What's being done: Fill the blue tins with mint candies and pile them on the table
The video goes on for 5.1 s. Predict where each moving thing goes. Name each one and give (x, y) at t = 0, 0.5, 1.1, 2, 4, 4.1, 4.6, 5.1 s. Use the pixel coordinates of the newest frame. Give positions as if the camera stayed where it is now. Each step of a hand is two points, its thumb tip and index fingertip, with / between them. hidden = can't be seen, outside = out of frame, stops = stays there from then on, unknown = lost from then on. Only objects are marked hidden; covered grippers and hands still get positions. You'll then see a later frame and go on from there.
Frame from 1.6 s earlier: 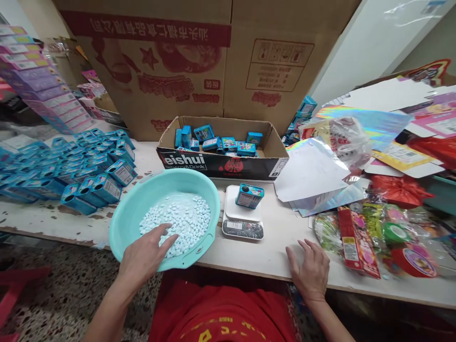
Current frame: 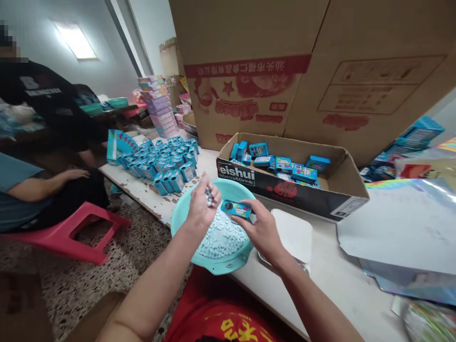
blue mint tin: (237, 210) (229, 212) (234, 212) (301, 226) (193, 168) (196, 173) (189, 176) (187, 176)
blue mint tin: hidden hidden hidden hidden (309, 176) (309, 176) (300, 181) (288, 189)
turquoise plastic basin of mints: (214, 226) (214, 226) (214, 226) (214, 226) (214, 226) (214, 226) (214, 226) (200, 223)
left hand: (210, 171)/(209, 188) (218, 175)/(215, 186) (223, 174)/(223, 183) (222, 234)/(222, 229) (195, 166)/(191, 161) (195, 172)/(193, 170) (191, 183)/(187, 180) (170, 211)/(165, 205)
right hand: (235, 215)/(240, 203) (224, 217)/(229, 207) (228, 216)/(233, 207) (304, 230)/(312, 220) (340, 204)/(354, 195) (315, 169)/(323, 163) unknown

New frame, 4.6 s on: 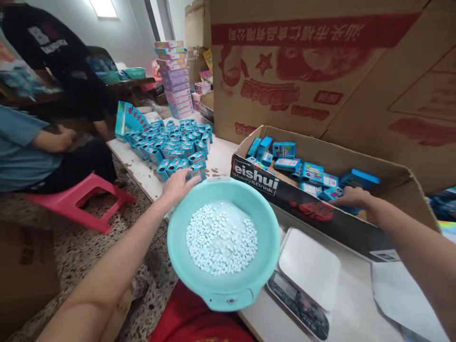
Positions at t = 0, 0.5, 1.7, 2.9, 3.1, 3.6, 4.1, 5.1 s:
blue mint tin: (353, 214) (340, 227) (278, 252) (266, 228) (267, 232) (249, 232) (235, 231) (234, 237)
turquoise plastic basin of mints: (223, 240) (203, 240) (232, 231) stops
left hand: (198, 179)/(195, 174) (170, 213)/(165, 200) (201, 207)/(202, 195) (252, 253)/(248, 246) (243, 247)/(240, 246) (219, 196)/(215, 207) (224, 188)/(221, 192) (238, 199)/(237, 202)

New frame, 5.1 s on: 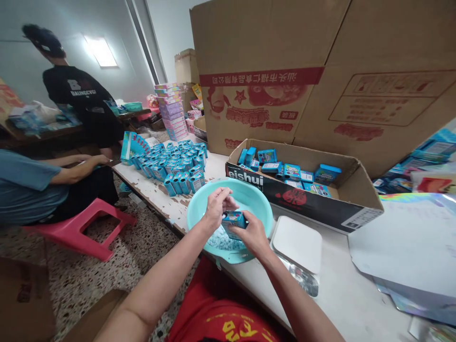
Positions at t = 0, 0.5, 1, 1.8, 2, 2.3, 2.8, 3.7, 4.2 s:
blue mint tin: (234, 223) (251, 212) (251, 209) (234, 217) (228, 219) (229, 218) (232, 216) (237, 216) (234, 214)
left hand: (232, 188)/(232, 193) (248, 228)/(245, 223) (248, 246)/(243, 250) (215, 188)/(215, 194) (218, 186)/(218, 193) (222, 186)/(221, 193) (227, 186)/(225, 193) (239, 190)/(234, 198) (229, 187)/(229, 193)
right hand: (231, 225)/(234, 221) (246, 212)/(253, 208) (250, 209)/(257, 207) (234, 221)/(236, 216) (229, 222)/(230, 217) (229, 221)/(232, 216) (232, 220)/(233, 213) (237, 218)/(239, 212) (235, 218)/(237, 211)

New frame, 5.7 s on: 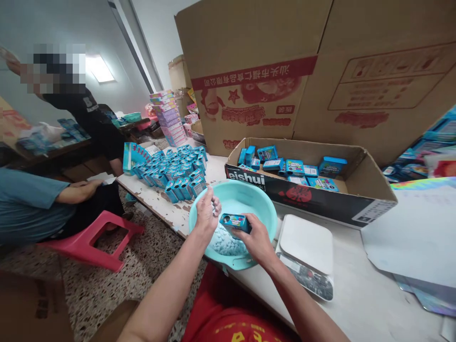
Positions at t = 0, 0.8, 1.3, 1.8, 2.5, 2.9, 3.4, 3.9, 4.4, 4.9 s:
blue mint tin: (234, 223) (314, 231) (316, 232) (316, 232) (244, 217) (244, 218) (244, 220) (266, 221) (318, 238) (317, 237)
left hand: (213, 185)/(211, 198) (225, 213)/(218, 225) (212, 205)/(215, 210) (213, 207)/(215, 211) (230, 175)/(230, 192) (230, 179)/(230, 192) (235, 183)/(232, 196) (225, 191)/(224, 199) (231, 231)/(235, 229) (233, 227)/(230, 222)
right hand: (233, 228)/(235, 220) (332, 239)/(349, 229) (395, 308)/(402, 306) (328, 250)/(355, 236) (240, 221)/(242, 213) (239, 222)/(242, 214) (241, 224)/(243, 216) (267, 224)/(270, 213) (318, 239)/(329, 227) (391, 293)/(401, 291)

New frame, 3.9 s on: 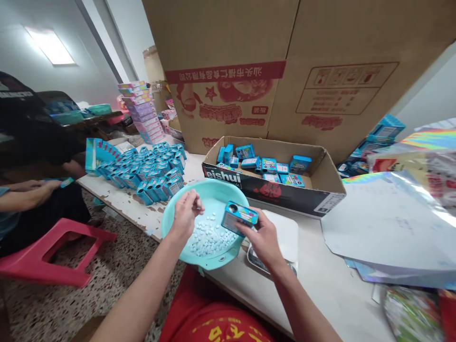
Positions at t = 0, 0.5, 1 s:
blue mint tin: (239, 219) (286, 230) (285, 229)
left hand: (198, 191)/(198, 199) (206, 231)/(211, 229) (208, 227)/(206, 222)
right hand: (238, 222)/(242, 211) (285, 232)/(295, 220) (339, 273)/(346, 269)

